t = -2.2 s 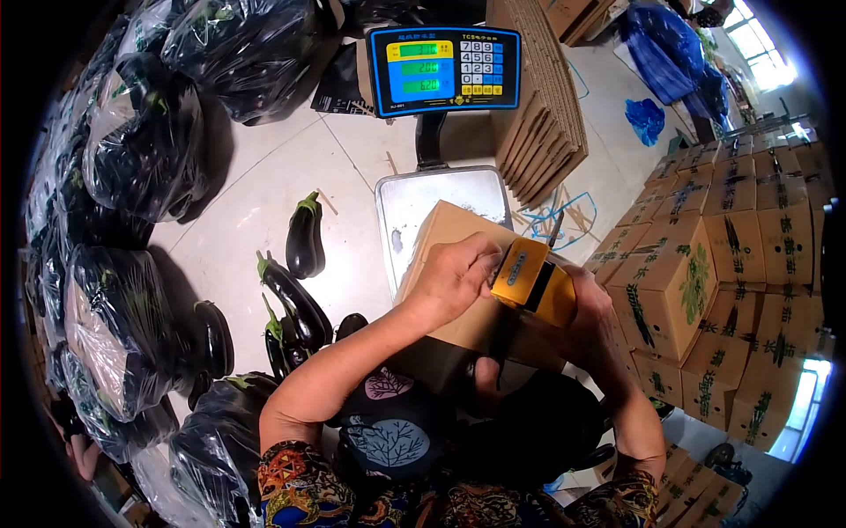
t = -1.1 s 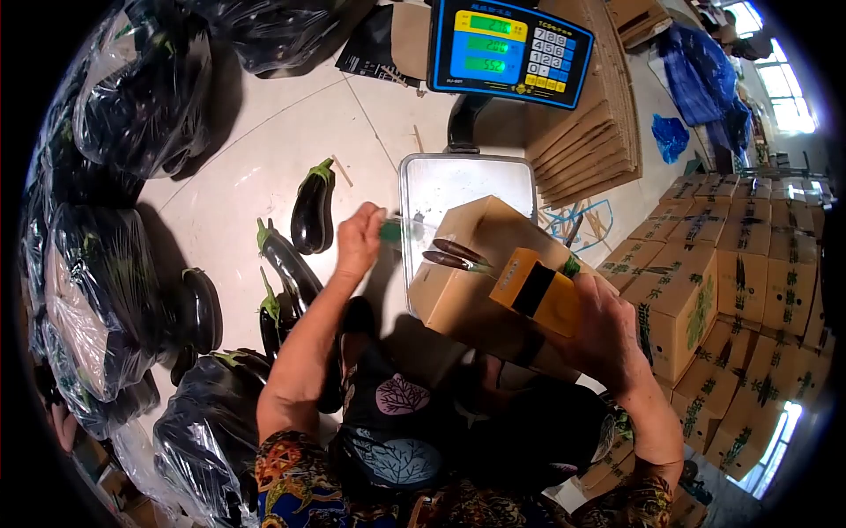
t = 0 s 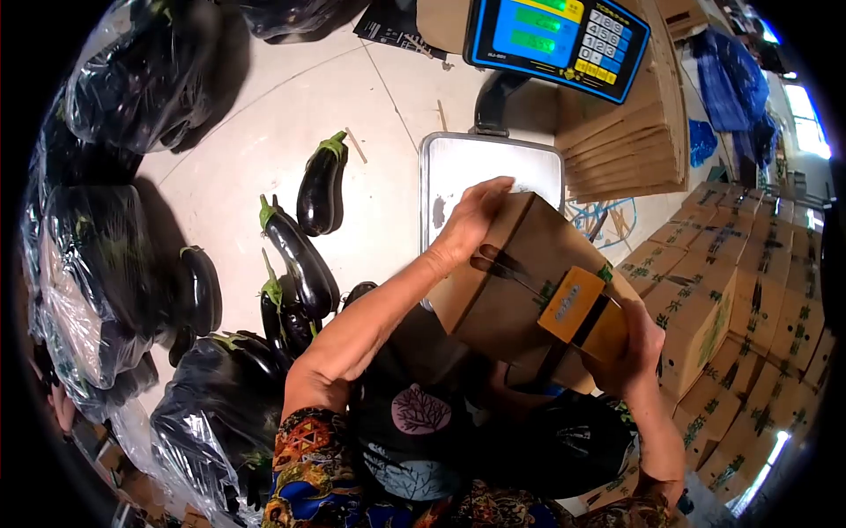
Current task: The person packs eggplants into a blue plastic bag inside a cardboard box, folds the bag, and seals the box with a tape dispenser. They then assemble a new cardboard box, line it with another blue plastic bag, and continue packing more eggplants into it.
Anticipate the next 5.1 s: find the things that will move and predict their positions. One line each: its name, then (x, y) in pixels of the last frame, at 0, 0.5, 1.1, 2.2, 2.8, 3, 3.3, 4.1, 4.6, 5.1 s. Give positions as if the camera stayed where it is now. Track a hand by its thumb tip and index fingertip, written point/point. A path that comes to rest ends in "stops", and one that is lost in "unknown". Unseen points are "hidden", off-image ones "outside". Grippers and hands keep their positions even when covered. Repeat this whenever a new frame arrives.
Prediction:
yellow tape dispenser: (583, 314) (582, 318) (632, 358) (566, 344) stops
filled cardboard box with green print: (526, 284) (553, 306) (590, 327) (574, 324) (524, 315) (513, 307) (516, 307) (527, 314) (647, 336) (731, 375)
left hand: (498, 190)/(505, 185) (555, 224)/(544, 177) (565, 224)/(551, 183) (561, 202)/(535, 164) (550, 229)/(527, 207) (541, 225)/(521, 210) (538, 211)/(525, 207) (487, 216)/(491, 220) (722, 234)/(690, 224) (774, 381)/(764, 354)
right hand: (585, 343)/(614, 306) (597, 353)/(623, 317) (632, 375)/(657, 361) (570, 358)/(576, 352) (550, 335)/(555, 323) (534, 330)/(540, 320) (530, 351)/(537, 339) (576, 315)/(555, 304) (628, 359)/(610, 341) (691, 391)/(686, 379)

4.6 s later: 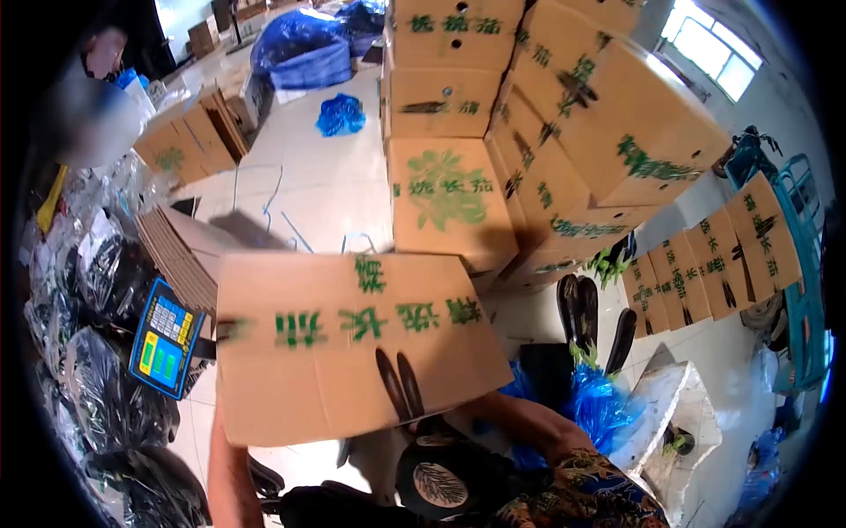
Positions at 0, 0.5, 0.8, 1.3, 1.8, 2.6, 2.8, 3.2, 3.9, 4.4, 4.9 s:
filled cardboard box with green print: (357, 343) (479, 179) (484, 160) (468, 156) stops
empty folding cardboard box: hidden hidden hidden hidden (195, 265) (243, 269) (282, 288) (257, 275) (285, 481) (268, 464) (270, 476)
left hand: (197, 346)/(223, 333) (404, 144)/(407, 147) (406, 164)/(424, 167) (326, 276)/(317, 259) (227, 313)/(214, 287) (221, 342)/(216, 328) (243, 378)/(241, 363) (241, 432)/(238, 415) (171, 418)/(158, 397) (176, 456)/(160, 433) (242, 477)/(235, 452)
right hand: (400, 351)/(387, 358) (435, 292)/(407, 308) (488, 247)/(471, 264) (401, 298)/(399, 291) (240, 309)/(231, 282) (295, 293)/(299, 282) (315, 297)/(327, 287) (384, 360)/(382, 341) (336, 507)/(342, 484) (318, 426)/(342, 417) (267, 477)/(240, 453)

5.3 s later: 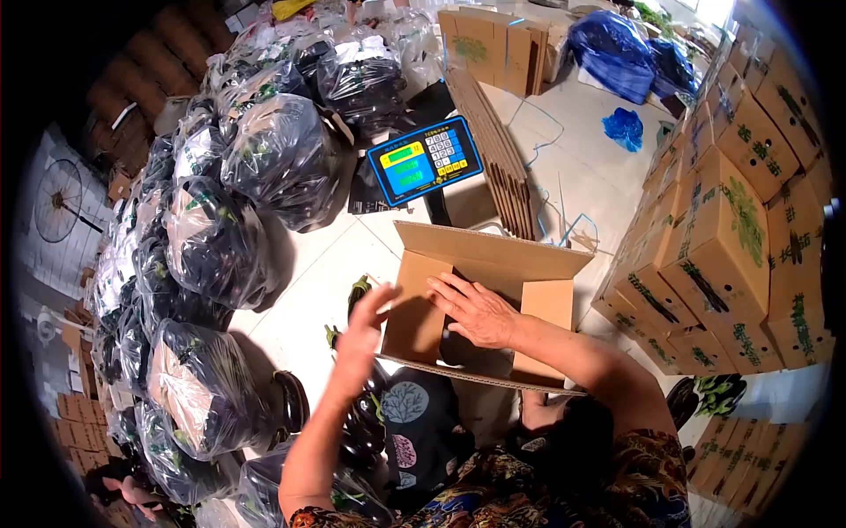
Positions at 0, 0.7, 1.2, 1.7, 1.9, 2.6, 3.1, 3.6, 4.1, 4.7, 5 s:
yellow tape dispenser: (580, 352) (580, 352) (580, 352) (580, 352) (580, 352) (572, 348) (638, 307) (565, 252) (476, 281) (465, 289) (459, 289)
empty folding cardboard box: (482, 310) (487, 316) (482, 312) (488, 314) (490, 315) (489, 318) (495, 316) (486, 317) (461, 323) (428, 325) (428, 325)
left hand: (383, 317)/(392, 283) (391, 277)/(394, 266) (420, 260)/(418, 241) (419, 253)/(418, 249) (420, 251)/(419, 251) (426, 250)/(423, 251) (422, 255)/(421, 252) (429, 257)/(425, 253) (421, 258)/(422, 252) (431, 283)/(448, 291) (427, 281)/(438, 296)
right hand: (455, 329)/(435, 294) (512, 332)/(519, 280) (524, 311)/(535, 266) (544, 292)/(556, 260) (598, 284)/(595, 275) (576, 358)/(586, 349) (633, 327)/(636, 305) (555, 301)/(568, 243) (486, 314)/(491, 264) (483, 322)/(479, 269) (480, 321)/(479, 273)

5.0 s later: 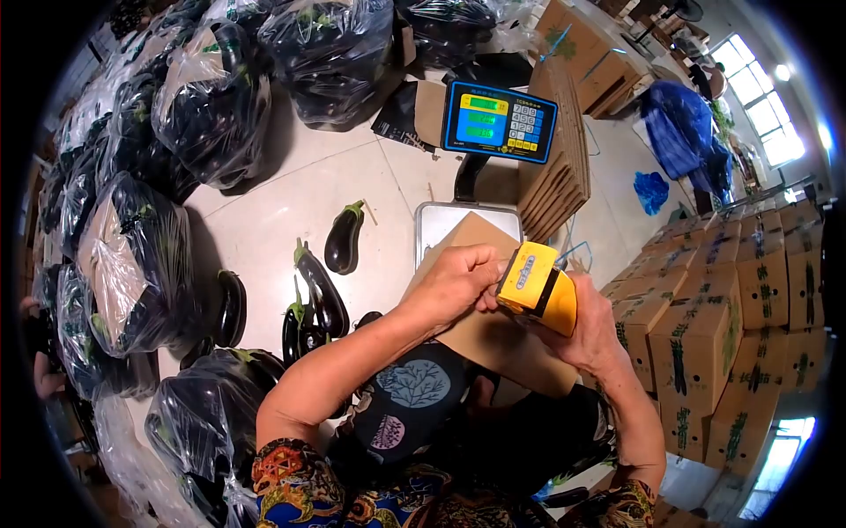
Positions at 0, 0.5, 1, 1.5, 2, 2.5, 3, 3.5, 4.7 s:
yellow tape dispenser: (537, 286) (528, 296) (511, 288) (507, 292) (500, 291) (576, 349) (586, 363) (555, 374) (558, 360)
empty folding cardboard box: (489, 314) (489, 314) (476, 303) (473, 302) (497, 295) (541, 313) (564, 322) (583, 326) (525, 316)
left hand: (503, 260)/(503, 280) (379, 215)/(371, 233) (422, 249)/(419, 262) (426, 242)/(427, 242) (478, 222)/(474, 209) (491, 231)/(482, 201) (497, 230)/(485, 203) (497, 229)/(491, 203) (504, 227)/(490, 203)
right hand: (532, 323)/(558, 279) (535, 333)/(559, 287) (516, 322)/(544, 274) (511, 318)/(537, 273) (520, 324)/(540, 281) (598, 375)/(619, 348) (595, 384)/(617, 357) (567, 397)/(581, 380) (537, 356)/(538, 349)

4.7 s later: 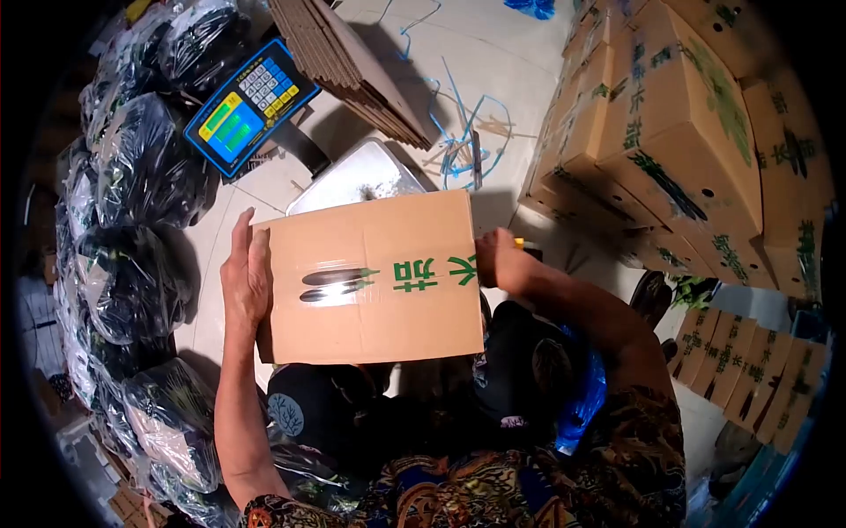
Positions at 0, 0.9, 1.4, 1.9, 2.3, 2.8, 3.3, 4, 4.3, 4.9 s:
empty folding cardboard box: (370, 279) (346, 280) (312, 276) (322, 385) (348, 345) (371, 305) (374, 308) (368, 288) (374, 297) (387, 311)
blue plastic liner bag: hidden hidden hidden hidden hidden hidden hidden hidden (553, 385) (562, 355)
left hand: (258, 233)/(249, 212) (241, 242)/(228, 226) (192, 270)/(212, 261) (277, 289)/(258, 260) (294, 307)/(284, 295) (304, 313)/(270, 301) (311, 288)/(290, 264) (298, 290)/(281, 264) (296, 309)/(295, 289) (308, 345)/(305, 324)
right hand: (483, 269)/(483, 258) (467, 227)/(443, 233) (457, 163)/(436, 159) (363, 434)/(352, 426) (407, 286)/(413, 251) (476, 232)/(478, 219) (436, 252)/(450, 242) (585, 368)/(592, 364) (533, 413)/(544, 403) (554, 358)/(557, 359)

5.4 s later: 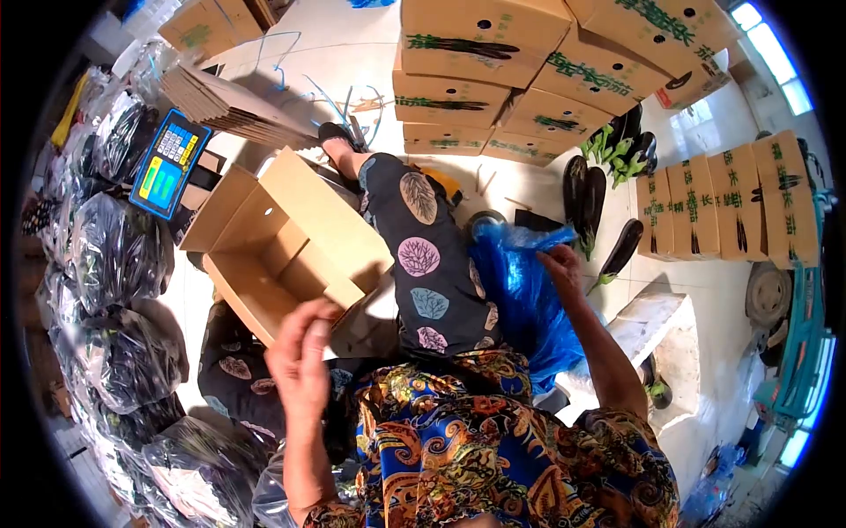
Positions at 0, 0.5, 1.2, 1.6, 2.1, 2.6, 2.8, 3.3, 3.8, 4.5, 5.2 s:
blue plastic liner bag: (529, 284) (374, 273) (186, 271) (213, 279) (221, 295) (245, 264) (251, 261) (224, 305) (259, 330) (269, 380) (269, 306)
left hand: (323, 327)/(322, 306) (333, 293)/(337, 263) (141, 338)/(146, 312) (147, 331)/(150, 307) (183, 322)/(179, 303) (257, 317)/(253, 298) (224, 319)/(204, 306) (195, 342)/(192, 332) (181, 375)/(179, 366) (166, 367)/(173, 357) (188, 340)/(191, 331)
right hand: (542, 256)/(547, 262) (429, 346)/(424, 298) (279, 277)/(257, 257) (312, 289)/(309, 280) (295, 280)/(309, 274) (212, 234)/(216, 230) (218, 233)/(223, 226) (245, 236)/(223, 225) (436, 180)/(432, 173) (236, 350)/(243, 346) (235, 315)/(246, 299)

